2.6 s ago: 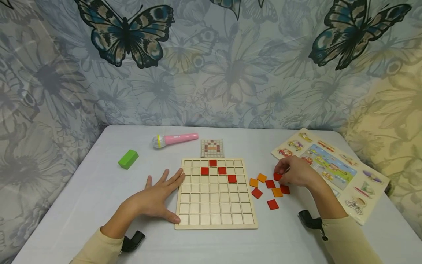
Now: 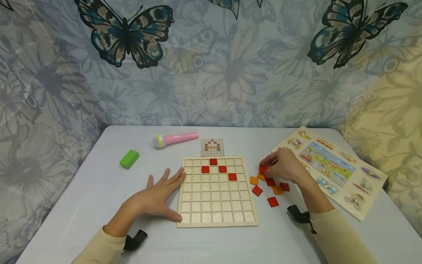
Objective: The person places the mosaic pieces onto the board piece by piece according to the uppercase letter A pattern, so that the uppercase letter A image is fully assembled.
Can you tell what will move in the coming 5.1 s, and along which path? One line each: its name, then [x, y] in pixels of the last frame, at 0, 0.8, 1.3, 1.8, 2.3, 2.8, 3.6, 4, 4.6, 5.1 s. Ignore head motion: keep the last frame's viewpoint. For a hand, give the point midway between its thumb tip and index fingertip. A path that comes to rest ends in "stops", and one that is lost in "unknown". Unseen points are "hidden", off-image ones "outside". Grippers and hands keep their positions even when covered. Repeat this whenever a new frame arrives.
red square mosaic tile: [263, 169] [232, 170] [215, 171] [203, 174] [197, 176] stops
right hand: [268, 171] [238, 172] [220, 175] [208, 177] [204, 178] [202, 179] [204, 178] [208, 176] [230, 172] [254, 171]

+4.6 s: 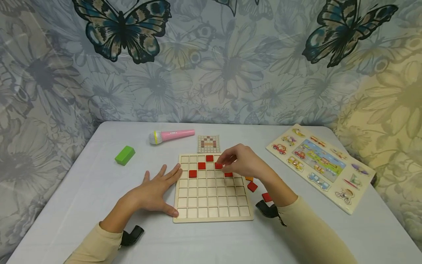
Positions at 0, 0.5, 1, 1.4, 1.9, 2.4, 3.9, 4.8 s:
red square mosaic tile: [265, 178] [265, 178] [265, 178] [265, 178] [265, 178] [266, 175] [264, 170] [248, 174]
right hand: [226, 168] [249, 167] [268, 173] [273, 177] [271, 177] [272, 175] [269, 172] [253, 175]

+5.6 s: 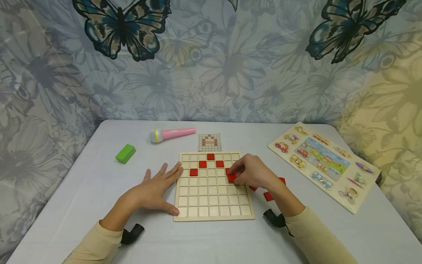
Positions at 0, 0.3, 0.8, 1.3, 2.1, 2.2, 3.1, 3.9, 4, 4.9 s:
right hand: [238, 180] [238, 181] [238, 182] [238, 181] [256, 183] [257, 184] [262, 188] [261, 191] [261, 191] [259, 186]

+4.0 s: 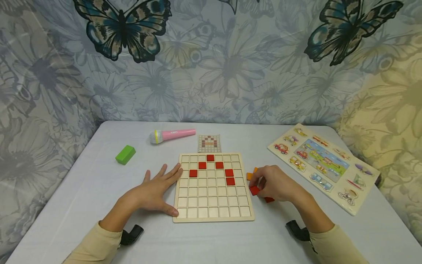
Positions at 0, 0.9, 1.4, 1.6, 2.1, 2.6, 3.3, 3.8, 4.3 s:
red square mosaic tile: [255, 190] [253, 185] [241, 182] [234, 180] [218, 177] [205, 177] [195, 180] [193, 181] [192, 182]
right hand: [261, 192] [258, 187] [246, 184] [240, 183] [224, 180] [211, 181] [203, 182] [200, 183] [199, 184]

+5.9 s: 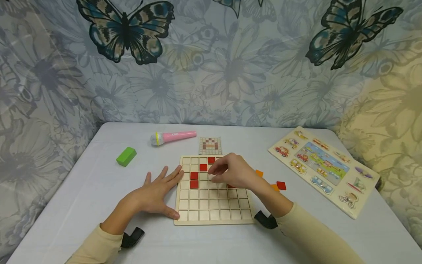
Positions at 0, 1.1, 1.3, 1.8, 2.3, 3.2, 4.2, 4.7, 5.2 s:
red square mosaic tile: [281, 186] [281, 186] [281, 186] [281, 185] [281, 185] [281, 185] [278, 179] [264, 179] [246, 184]
right hand: [217, 179] [267, 178] [275, 180] [286, 185] [287, 187] [287, 187] [283, 182] [269, 181] [252, 185]

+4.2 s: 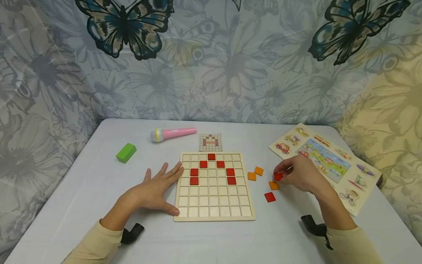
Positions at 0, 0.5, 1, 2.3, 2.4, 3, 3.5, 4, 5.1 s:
red square mosaic tile: [278, 176] [265, 175] [246, 180] [234, 189] stops
right hand: [283, 179] [270, 178] [252, 182] [241, 192] [241, 193] [240, 192] [241, 192] [241, 190] [267, 193]

